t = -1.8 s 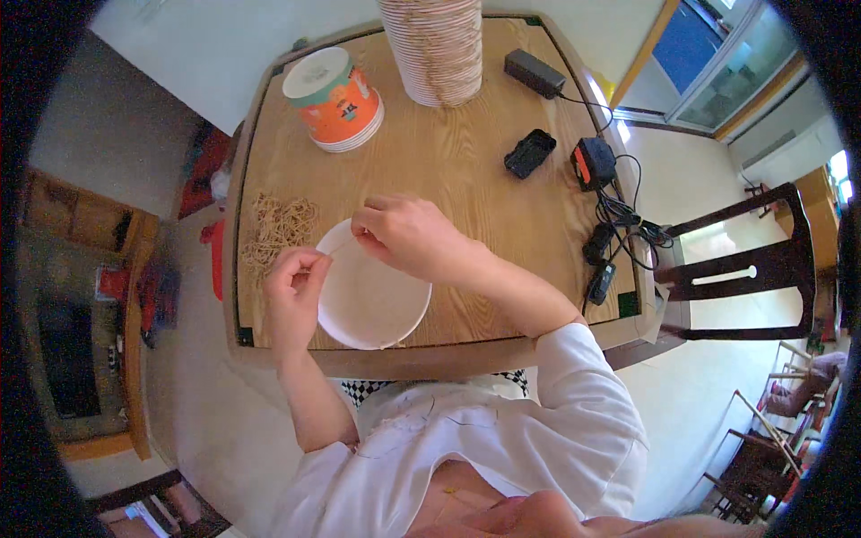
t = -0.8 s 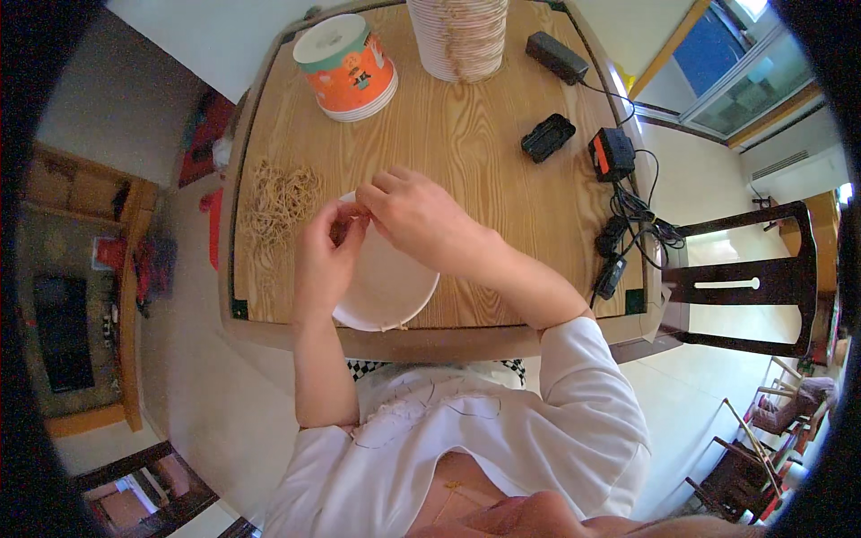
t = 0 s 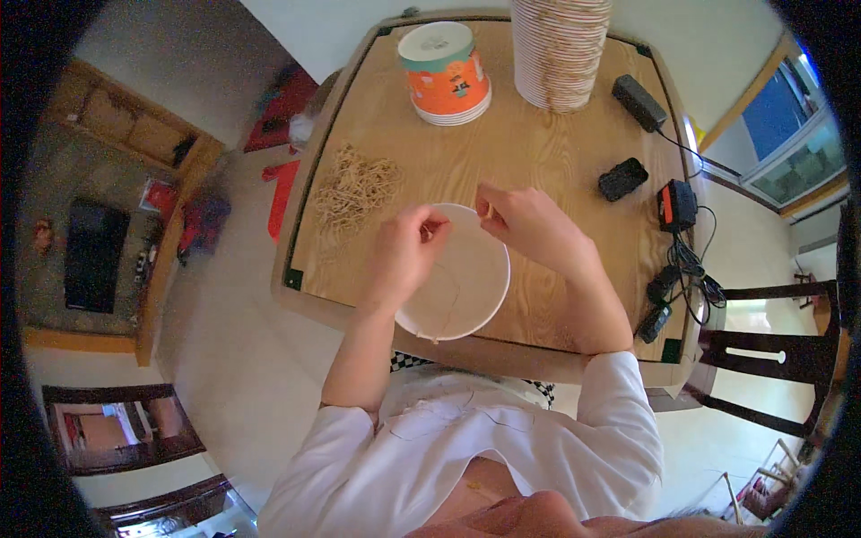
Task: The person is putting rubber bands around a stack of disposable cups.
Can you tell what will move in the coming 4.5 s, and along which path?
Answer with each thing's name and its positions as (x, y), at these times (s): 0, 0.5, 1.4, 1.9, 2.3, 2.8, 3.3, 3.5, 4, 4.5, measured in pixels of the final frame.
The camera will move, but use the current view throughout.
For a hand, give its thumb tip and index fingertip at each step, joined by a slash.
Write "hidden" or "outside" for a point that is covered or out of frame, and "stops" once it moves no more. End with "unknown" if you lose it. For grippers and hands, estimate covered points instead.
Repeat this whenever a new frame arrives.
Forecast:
orange paper cup with white inside: (452, 273) (445, 285) (444, 281) (444, 281) (449, 274) (492, 298) stops
piece of tan twine: (452, 280) (449, 286) (435, 295) (435, 298) (434, 292) (432, 279) (439, 262) (442, 263) (465, 291) (477, 290)
left hand: (442, 228)/(438, 222) (446, 233)/(443, 229) (451, 232)/(445, 229) (453, 229)/(447, 225) (445, 219)/(440, 206) (444, 237)/(442, 238) (448, 224)/(459, 222) (451, 227)/(458, 220) (454, 218)/(454, 223) (440, 212)/(452, 213)
right hand: (489, 216)/(492, 208) (465, 219)/(457, 204) (479, 217)/(482, 213) (476, 220)/(465, 213) (477, 206)/(475, 200) (472, 208)/(475, 205) (473, 212)/(474, 207) (470, 213)/(470, 209) stops

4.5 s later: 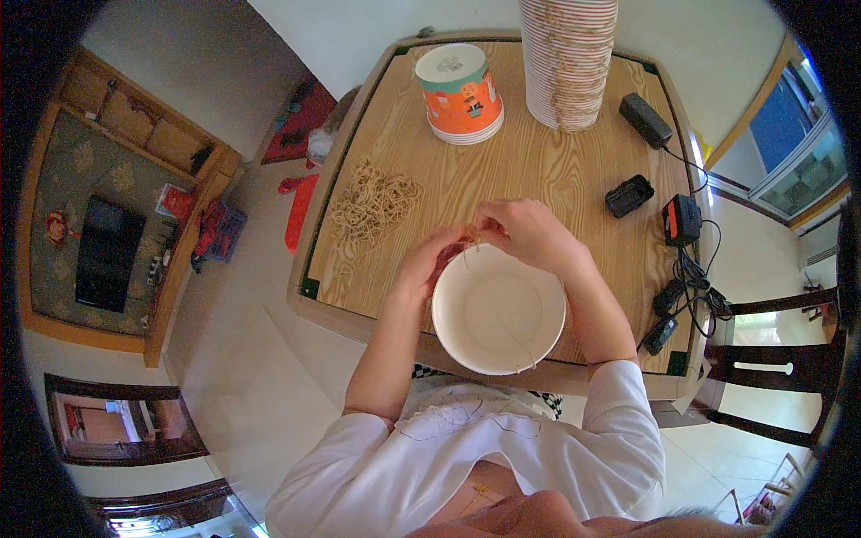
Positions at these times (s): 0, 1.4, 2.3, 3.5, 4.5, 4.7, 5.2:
piece of tan twine: (488, 303) (493, 303) (498, 302) (473, 277) (476, 282) (473, 280) (483, 291)
left hand: (455, 228)/(467, 229) (469, 236)/(473, 231) (453, 221)/(455, 219) (469, 241)/(469, 231) (465, 245)/(463, 237) (466, 243)/(466, 233) (462, 234)/(465, 237)

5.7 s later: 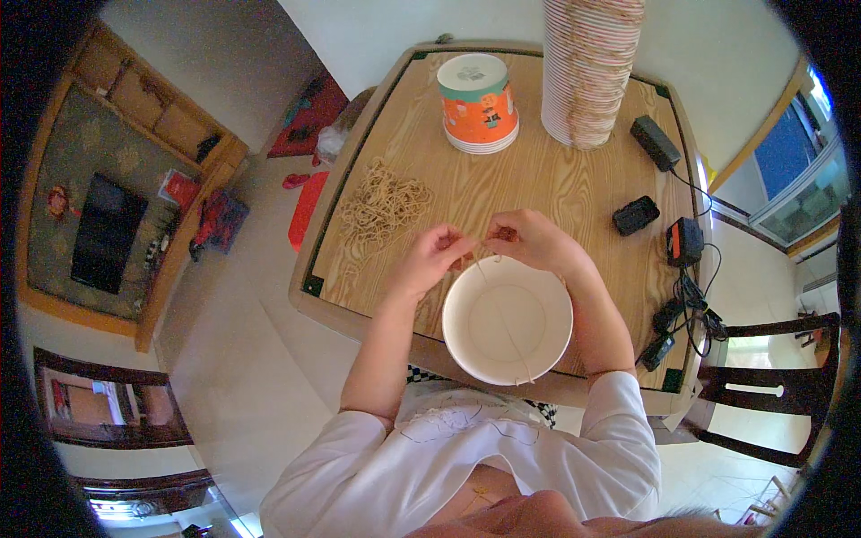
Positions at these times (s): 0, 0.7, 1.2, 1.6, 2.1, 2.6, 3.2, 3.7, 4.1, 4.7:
orange paper cup with white inside: (507, 320) (507, 320) (508, 318) (510, 311) (513, 317) (511, 320) (515, 321) (504, 295) (472, 295) (446, 238)
piece of tan twine: (495, 307) (496, 308) (482, 301) (487, 295) (495, 304) (507, 310) (516, 319) (516, 319) (516, 319) hidden
left hand: (473, 242)/(473, 244) (474, 244)/(471, 244) (479, 248)/(480, 245) (487, 245)/(485, 246) (481, 245)/(481, 247) (470, 221)/(477, 205) (470, 324)/(454, 274) (457, 288)/(455, 261) (423, 284)/(427, 252) (407, 244)/(401, 203)
right hand: (490, 245)/(495, 242) (486, 242)/(492, 245) (489, 239)/(493, 242) (494, 236)/(490, 242) (501, 248)/(498, 252) (511, 262)/(500, 250) (563, 267)/(563, 260) (487, 325)/(471, 302) (538, 246)/(533, 230) (456, 250)/(450, 235)

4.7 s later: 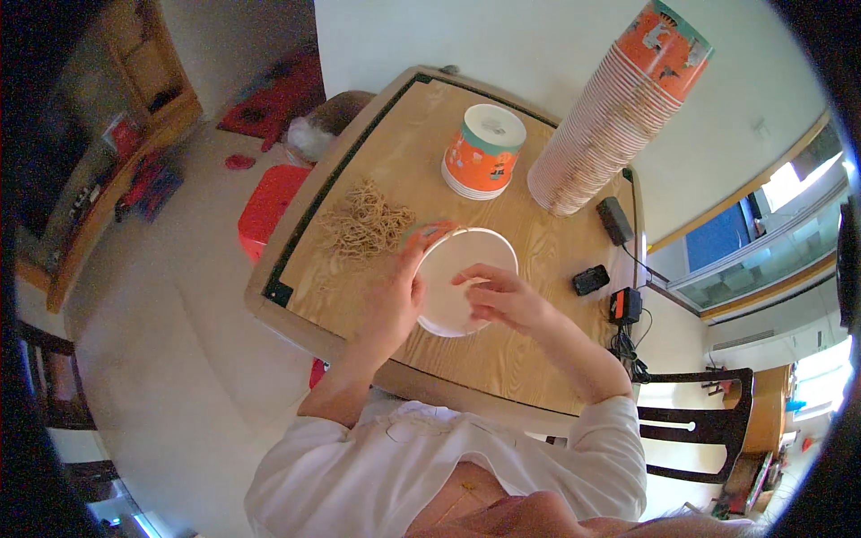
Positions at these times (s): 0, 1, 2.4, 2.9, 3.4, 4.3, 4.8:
orange paper cup with white inside: (461, 281) (643, 92) (667, 55) stops
orange paper cup with white inside: (484, 149) hidden (491, 146) (485, 150) (493, 145) (482, 262) (490, 293)
left hand: (420, 278)/(425, 239) (584, 141)/(571, 89) (450, 207)/(452, 194) (459, 217)/(469, 195) (460, 212)/(473, 188) (430, 263)/(429, 242) (401, 189)/(393, 190)
right hand: (470, 293)/(458, 276) (676, 173)/(671, 151) (517, 157)/(520, 139) (502, 155)/(501, 148) (510, 145)/(510, 138) (530, 224)/(525, 214) (529, 273)/(531, 258)

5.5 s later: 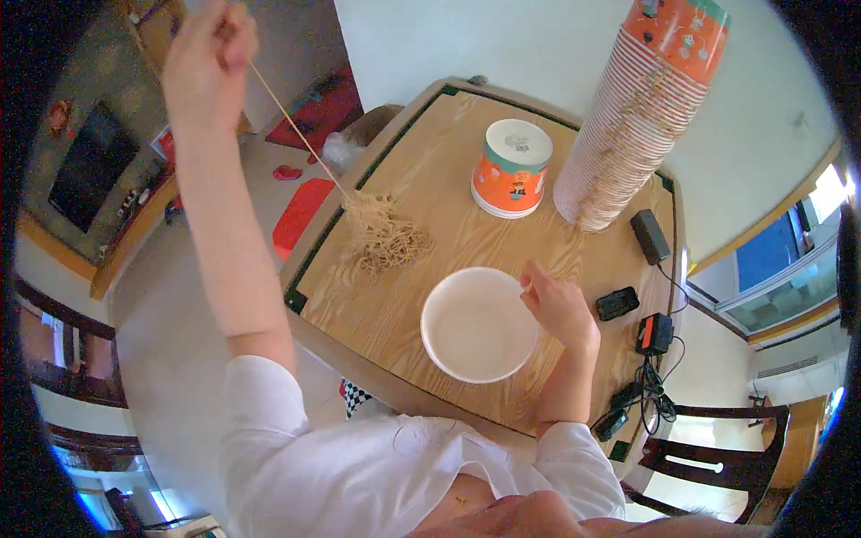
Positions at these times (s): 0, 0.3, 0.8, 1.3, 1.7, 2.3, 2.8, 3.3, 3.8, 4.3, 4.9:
orange paper cup with white inside: (480, 324) (471, 340) (481, 344) (481, 344) (481, 344) (471, 343) (471, 342) (471, 342) (471, 342) (470, 351) (466, 380)
piece of tan twine: (299, 132) (310, 101) (369, 193) (431, 284) (433, 286) (438, 300) (435, 296) (434, 295) (434, 295) (429, 286) (431, 281)
left hand: (221, 3)/(230, 12) outside (445, 220)/(441, 209) (485, 309)/(486, 307) (494, 304)/(493, 301) (504, 319)/(502, 318) (506, 317)/(505, 316) (508, 316)/(505, 315) (510, 316)/(506, 312) (490, 298)/(488, 295) (510, 322)/(507, 328)
right hand: (526, 295)/(532, 283) (520, 314)/(526, 301) (538, 306)/(545, 292) (504, 314)/(498, 293) (514, 306)/(518, 299) (536, 310)/(533, 302) (533, 313)/(529, 304) (528, 314)/(526, 306) (528, 313)/(525, 304) (534, 306)/(533, 300) (525, 314)/(524, 305)

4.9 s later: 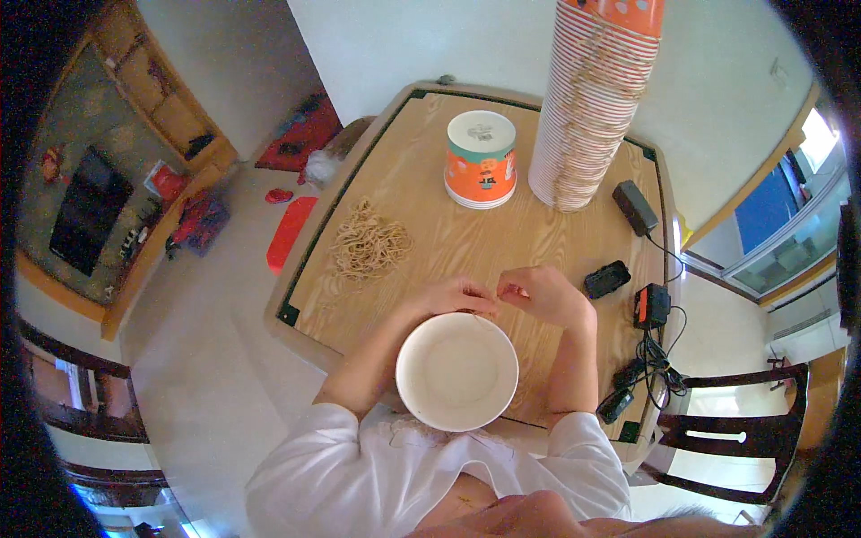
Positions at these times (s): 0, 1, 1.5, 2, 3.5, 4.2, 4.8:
orange paper cup with white inside: (457, 371) (456, 389) (455, 384) (464, 377) (488, 364) stops
piece of tan twine: (410, 277) (429, 301) (445, 305) (422, 291) (414, 285) stops
left hand: (493, 309)/(493, 315) (455, 318)/(464, 322) (450, 316)/(458, 318) (470, 321)/(478, 319) (478, 298)/(480, 294) (479, 296)/(480, 296) (471, 289)/(472, 287)
right hand: (507, 298)/(506, 290) (488, 306)/(493, 299) (494, 306)/(494, 300) (489, 301)/(491, 296) (493, 294)/(497, 287) (491, 295)/(491, 283) (488, 297)/(486, 291)

